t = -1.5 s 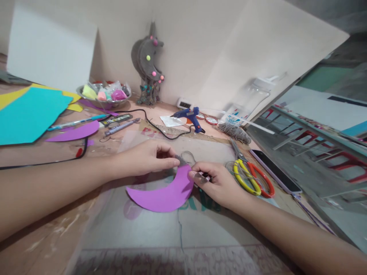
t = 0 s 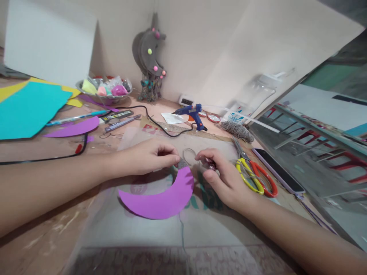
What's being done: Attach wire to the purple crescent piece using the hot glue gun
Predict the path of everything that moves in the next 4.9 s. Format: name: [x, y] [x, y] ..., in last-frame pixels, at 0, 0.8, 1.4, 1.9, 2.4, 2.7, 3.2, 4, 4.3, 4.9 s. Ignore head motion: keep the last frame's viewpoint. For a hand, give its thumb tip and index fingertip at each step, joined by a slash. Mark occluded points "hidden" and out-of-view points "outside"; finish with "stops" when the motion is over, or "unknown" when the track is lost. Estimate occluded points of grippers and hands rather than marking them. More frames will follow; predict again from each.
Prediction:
purple crescent cutout: [168, 202] [164, 208] [169, 201] [212, 153] [198, 160] [202, 160] [193, 175] [193, 186] stops
small metal thread snips: [209, 164] [191, 168] [205, 161] [236, 178] [197, 192] [198, 202] [206, 185] [193, 165] stops
gray twine strand: [189, 151] [189, 152] [189, 151] [187, 157] [186, 162] [181, 167] [183, 175] [187, 183] [186, 185] [186, 186]
left hand: [180, 160]/[172, 169] [179, 162]/[172, 171] [180, 157]/[173, 167] [175, 132]/[172, 143] [183, 155]/[176, 164] [182, 158]/[174, 165] [182, 152]/[168, 165] [181, 159]/[174, 167] stops
right hand: [200, 170]/[196, 162] [196, 170]/[190, 164] [197, 168]/[196, 158] [217, 162]/[223, 164] [198, 178]/[193, 172] [193, 185]/[190, 172] [194, 170]/[193, 172] [198, 168]/[191, 160] [195, 170]/[189, 162] [195, 170]/[190, 161]

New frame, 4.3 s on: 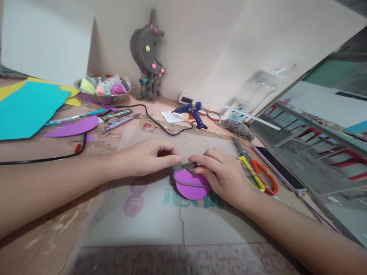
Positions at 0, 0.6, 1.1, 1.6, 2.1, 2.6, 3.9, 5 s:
small metal thread snips: [191, 166] [191, 166] [191, 165] [191, 167] [192, 164] [188, 168] [205, 168] [199, 171]

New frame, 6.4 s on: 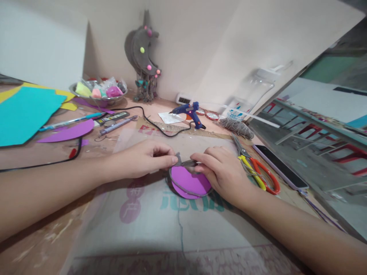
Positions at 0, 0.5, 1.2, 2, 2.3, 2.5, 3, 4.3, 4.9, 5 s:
small metal thread snips: [190, 163] [190, 164] [190, 163] [190, 164] [195, 160] [193, 162] [189, 163] [197, 186] stops
gray twine strand: [183, 191] [184, 195] [182, 196] [183, 195] [183, 193] [183, 192] [182, 195] [175, 188] stops
left hand: [179, 161]/[167, 169] [180, 162]/[168, 170] [180, 161]/[168, 169] [180, 162]/[168, 170] [179, 161]/[168, 169] [180, 159]/[168, 168] [179, 161]/[167, 169] [179, 164]/[180, 162] [175, 143]/[166, 157] [177, 148]/[172, 154]
right hand: [195, 168]/[192, 160] [195, 168]/[191, 161] [193, 168]/[191, 160] [193, 168]/[189, 162] [198, 166]/[192, 159] [196, 168]/[192, 160] [193, 168]/[190, 160] [189, 175]/[194, 176] stops

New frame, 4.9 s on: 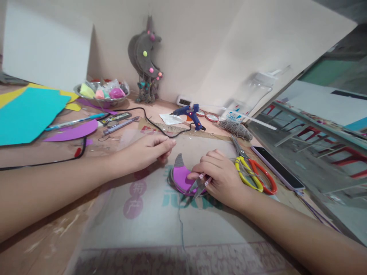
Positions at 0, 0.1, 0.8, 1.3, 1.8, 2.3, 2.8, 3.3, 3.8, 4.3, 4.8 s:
small metal thread snips: [198, 187] [198, 187] [196, 186] [197, 186] [199, 186] [202, 165] [190, 165] [189, 165] [190, 164] [188, 165] [191, 164]
gray twine strand: [174, 186] [174, 186] [174, 184] [175, 186] [175, 187] [180, 195] stops
left hand: [177, 143]/[167, 157] [178, 148]/[173, 154] [180, 157]/[167, 167] [180, 162]/[172, 168] [181, 155]/[170, 165] [180, 160]/[171, 167] stops
right hand: [189, 175]/[195, 175] [189, 175]/[195, 175] [189, 173]/[195, 174] [189, 174]/[194, 174] [188, 174]/[194, 175] [197, 167]/[188, 151] [192, 167]/[188, 161] stops

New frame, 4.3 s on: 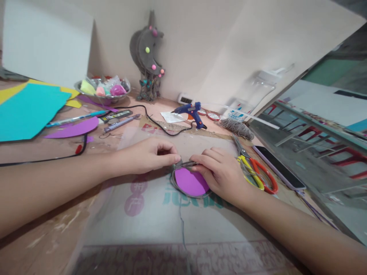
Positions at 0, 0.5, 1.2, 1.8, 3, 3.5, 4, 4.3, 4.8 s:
small metal thread snips: [190, 163] [193, 162] [190, 163] [192, 163] [203, 182] [204, 180] [203, 182] [207, 172] [195, 164]
right hand: [194, 166]/[190, 161] [195, 166]/[192, 159] [192, 166]/[189, 161] [194, 166]/[190, 160] [191, 171]/[195, 172] [191, 169]/[195, 171] [190, 171]/[195, 173] [193, 178]/[195, 161] [195, 167]/[190, 160]

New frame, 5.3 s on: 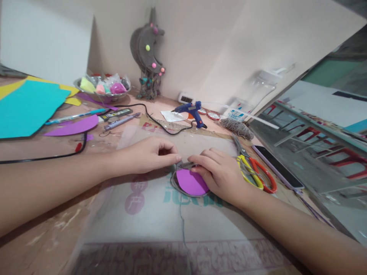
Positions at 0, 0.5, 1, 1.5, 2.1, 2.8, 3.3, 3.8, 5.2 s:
purple crescent cutout: [193, 183] [193, 183] [192, 184] [192, 184] [197, 181] [199, 186] [201, 179] [202, 181] [190, 158]
small metal thread snips: [190, 165] [189, 165] [186, 166] [185, 166] [201, 140] [142, 130] [119, 127] stops
blue hot glue gun: [192, 109] [192, 109] [192, 109] [192, 109] [192, 109] [192, 109] [192, 109] hidden [219, 159]
gray twine strand: [181, 192] [182, 193] [181, 193] [181, 193] [180, 190] [178, 190] [180, 185] [180, 187] [178, 144]
left hand: [181, 158]/[172, 166] [181, 160]/[173, 166] [180, 159]/[172, 166] [180, 160]/[173, 167] [181, 157]/[173, 165] [179, 159]/[175, 166] [182, 156]/[177, 161] [182, 158]/[178, 163] [174, 139]/[167, 148]
right hand: [193, 166]/[189, 161] [192, 167]/[189, 161] [191, 168]/[189, 163] [190, 169]/[188, 164] [207, 147]/[198, 136] [155, 121]/[145, 116] unknown

